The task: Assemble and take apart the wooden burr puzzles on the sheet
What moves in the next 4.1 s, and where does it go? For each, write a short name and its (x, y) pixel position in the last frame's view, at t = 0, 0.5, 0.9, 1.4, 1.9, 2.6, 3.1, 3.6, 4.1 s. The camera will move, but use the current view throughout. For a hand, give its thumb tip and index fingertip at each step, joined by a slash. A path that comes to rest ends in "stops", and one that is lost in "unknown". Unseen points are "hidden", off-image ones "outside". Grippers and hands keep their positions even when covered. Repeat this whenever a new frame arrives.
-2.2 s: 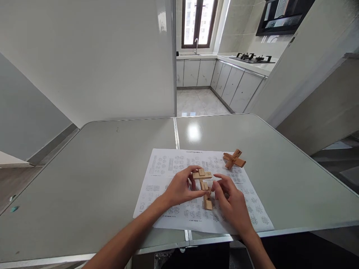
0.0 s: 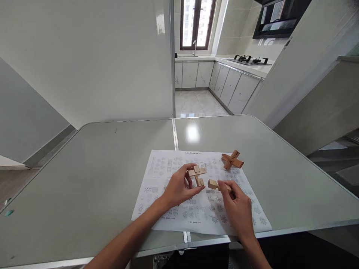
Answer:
light wooden burr puzzle: (197, 176) (197, 176) (202, 179) (204, 184) (204, 187) (206, 187) (207, 189) (208, 191) (209, 194)
light notched wooden stick: (218, 186) (214, 179) (212, 182) (211, 186) (210, 187) (210, 189) hidden hidden hidden
left hand: (205, 189)/(198, 167) (204, 189)/(198, 167) (203, 190)/(204, 172) (206, 194)/(207, 176) (207, 196)/(208, 180) (206, 197)/(208, 178) (210, 202)/(209, 179) (211, 207)/(214, 182) (211, 206)/(215, 184)
right hand: (219, 182)/(219, 189) (216, 184)/(215, 185) (213, 186)/(212, 188) (212, 186)/(215, 195) (210, 188)/(214, 197) (213, 190)/(212, 196) (213, 189)/(208, 179) (216, 188)/(211, 189) (216, 189)/(216, 204)

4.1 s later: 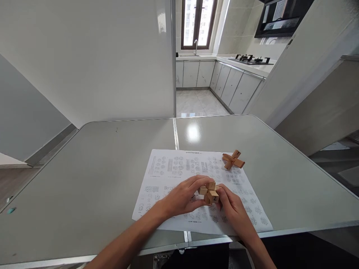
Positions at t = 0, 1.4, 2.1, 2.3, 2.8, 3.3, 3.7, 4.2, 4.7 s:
light wooden burr puzzle: (210, 194) (234, 175) (236, 176) stops
left hand: (211, 206)/(216, 184) (209, 195)/(210, 178) (208, 195)/(209, 182) (208, 196)/(210, 183) (207, 195)/(210, 187) stops
right hand: (217, 189)/(217, 203) (232, 176)/(244, 184) (232, 176)/(242, 184) (230, 176)/(242, 184) (212, 187)/(216, 192) stops

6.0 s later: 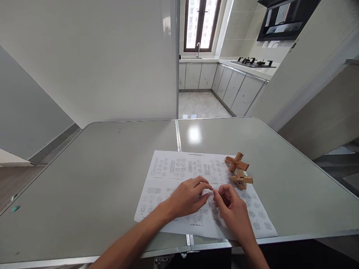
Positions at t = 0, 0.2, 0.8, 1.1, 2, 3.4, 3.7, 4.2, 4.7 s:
brown wooden cross puzzle: (237, 162) (237, 162) (237, 162) (237, 162) (237, 162) (237, 162) (237, 162) (235, 161) (212, 174)
left hand: (209, 195)/(213, 191) (209, 195)/(213, 191) (208, 195)/(213, 192) (209, 195)/(213, 192) (208, 196)/(213, 192) (209, 196)/(213, 194) (207, 195)/(212, 193) (207, 193)/(213, 192) (214, 196)/(201, 162)
right hand: (214, 190)/(217, 196) (214, 191)/(217, 197) (214, 190)/(217, 196) (214, 191)/(218, 197) (214, 190)/(217, 196) (216, 194)/(220, 199) (244, 176)/(248, 181) (240, 161)/(239, 163) (224, 177)/(219, 174)

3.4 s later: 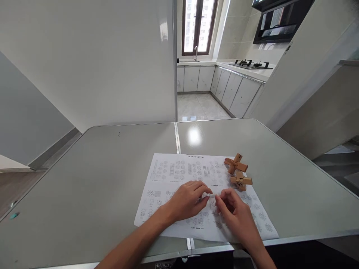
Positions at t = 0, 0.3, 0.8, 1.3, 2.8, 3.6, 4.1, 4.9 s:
brown wooden cross puzzle: (236, 164) (236, 164) (235, 162) (212, 177) (211, 193) (205, 184) (208, 184) (203, 184)
left hand: (209, 198)/(213, 197) (207, 197)/(212, 195) (207, 196)/(213, 195) (213, 198)/(200, 164) (218, 218)/(213, 177) (215, 203)/(207, 173) (217, 205)/(211, 176) (207, 193)/(208, 180)
right hand: (216, 196)/(220, 202) (244, 178)/(248, 183) (239, 162)/(238, 165) (223, 179)/(218, 176) (218, 196)/(212, 192) (217, 199)/(212, 197) (220, 198)/(214, 195) (217, 201)/(212, 200)

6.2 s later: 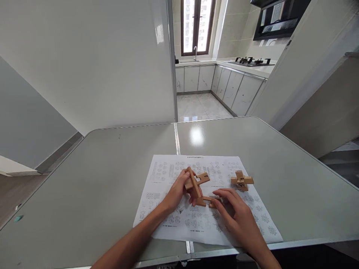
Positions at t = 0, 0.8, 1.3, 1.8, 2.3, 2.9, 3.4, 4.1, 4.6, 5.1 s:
brown wooden cross puzzle: (195, 182) (198, 196) (205, 194) (205, 193) (202, 190) (202, 191) (199, 187) (203, 196) (210, 208) (210, 206)
brown notched wooden slat: hidden (209, 198) (213, 200) (213, 200) (212, 198) (213, 199) (212, 197) (212, 187) (210, 189) (210, 190)
left hand: (189, 171)/(195, 177) (199, 179)/(201, 191) (199, 180)/(209, 190) (201, 183)/(212, 195) (201, 184)/(206, 192) (201, 186)/(206, 191) (199, 181)/(202, 190) (206, 189)/(202, 197) (211, 203)/(207, 205) (211, 200)/(205, 202)
right hand: (216, 200)/(213, 196) (214, 208)/(210, 194) (218, 202)/(214, 202) (217, 202)/(214, 203) (217, 202)/(215, 205) (215, 203)/(215, 204) (218, 203)/(217, 207) (222, 195)/(222, 198) (220, 196)/(218, 199) (220, 196)/(218, 198)

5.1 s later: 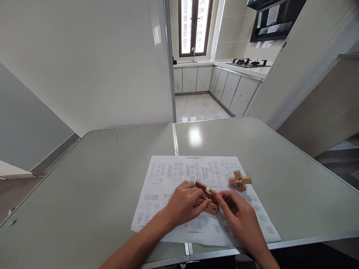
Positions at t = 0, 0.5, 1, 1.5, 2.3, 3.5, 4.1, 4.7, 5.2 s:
brown wooden cross puzzle: (208, 207) (209, 208) (209, 209) (209, 209) (209, 209) (210, 209) (210, 209) (211, 214) (212, 216)
left hand: (209, 201)/(204, 203) (211, 202)/(205, 203) (212, 205)/(205, 203) (213, 210)/(206, 205) (213, 208)/(206, 202) (212, 206)/(207, 201) (211, 206)/(208, 201) (212, 208)/(209, 200) (218, 218)/(213, 198)
right hand: (218, 197)/(216, 199) (217, 197)/(216, 199) (217, 197)/(216, 200) (217, 197)/(216, 200) (216, 197)/(216, 200) (220, 196)/(218, 196) (221, 194)/(218, 194) (220, 196)/(217, 189) (219, 196)/(214, 191)

